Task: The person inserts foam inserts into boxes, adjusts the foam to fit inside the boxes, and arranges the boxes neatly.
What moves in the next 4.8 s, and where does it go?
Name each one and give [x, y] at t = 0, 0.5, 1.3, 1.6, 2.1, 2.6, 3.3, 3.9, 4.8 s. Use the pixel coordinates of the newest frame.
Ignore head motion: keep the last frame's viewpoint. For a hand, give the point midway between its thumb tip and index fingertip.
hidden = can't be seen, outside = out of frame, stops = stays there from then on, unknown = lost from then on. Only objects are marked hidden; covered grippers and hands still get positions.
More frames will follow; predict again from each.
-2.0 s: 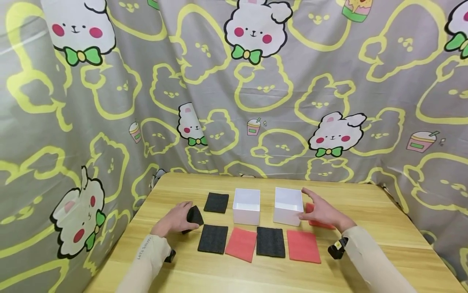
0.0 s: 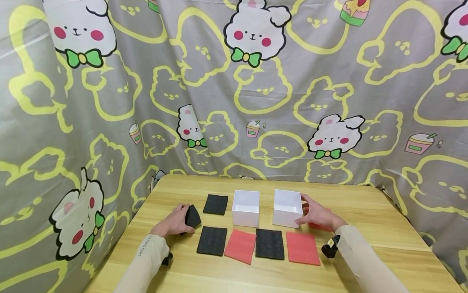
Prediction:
black foam square: [192, 216] [194, 207] [224, 195] [245, 196] [258, 196] [264, 196] [274, 197] [281, 199] [289, 201]
left hand: [192, 218] [193, 207] [226, 195] [247, 195] [260, 196] [266, 197] [276, 198] [284, 200] [289, 201]

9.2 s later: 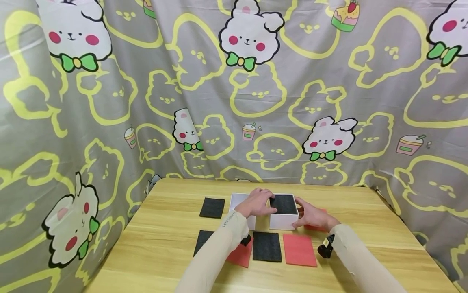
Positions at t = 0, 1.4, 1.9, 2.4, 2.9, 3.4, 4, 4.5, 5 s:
left hand: [277, 205] [293, 207] [286, 207] [280, 208] [272, 199] [236, 195] [215, 219] [211, 246] [212, 248]

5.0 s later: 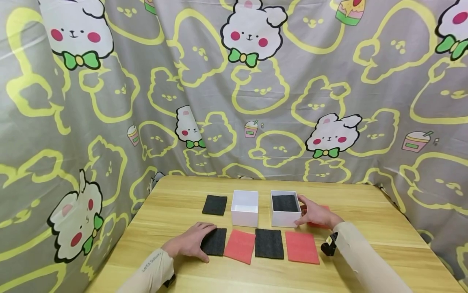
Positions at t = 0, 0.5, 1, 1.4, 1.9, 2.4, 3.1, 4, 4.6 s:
black foam square: [214, 242] [213, 236] [212, 221] [211, 201] [233, 193] [260, 193] [274, 197] [287, 200] [288, 201]
left hand: [214, 245] [215, 238] [212, 222] [212, 203] [234, 194] [261, 194] [276, 199] [287, 202] [290, 204]

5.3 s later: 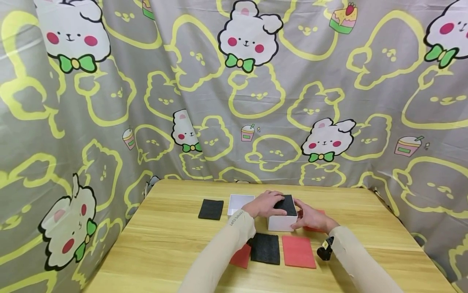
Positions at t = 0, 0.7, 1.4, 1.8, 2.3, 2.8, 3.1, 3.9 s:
left hand: [287, 207] [290, 208] [291, 210] [289, 209] [284, 209] [279, 208] [277, 208] [272, 203]

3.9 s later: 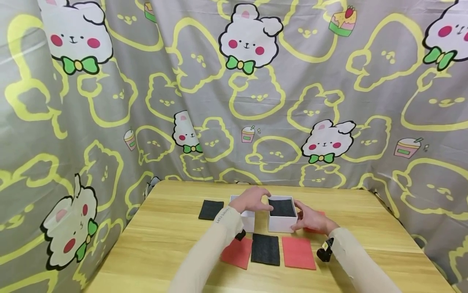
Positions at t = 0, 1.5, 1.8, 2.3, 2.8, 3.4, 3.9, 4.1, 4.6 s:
black foam square: [211, 210] [211, 210] [215, 210] [216, 211] [214, 212] [212, 213] [216, 205] [217, 202] [223, 195]
left hand: [273, 204] [215, 205] [216, 210] [218, 213] [216, 214] [214, 214] [217, 206] [220, 204] [226, 196]

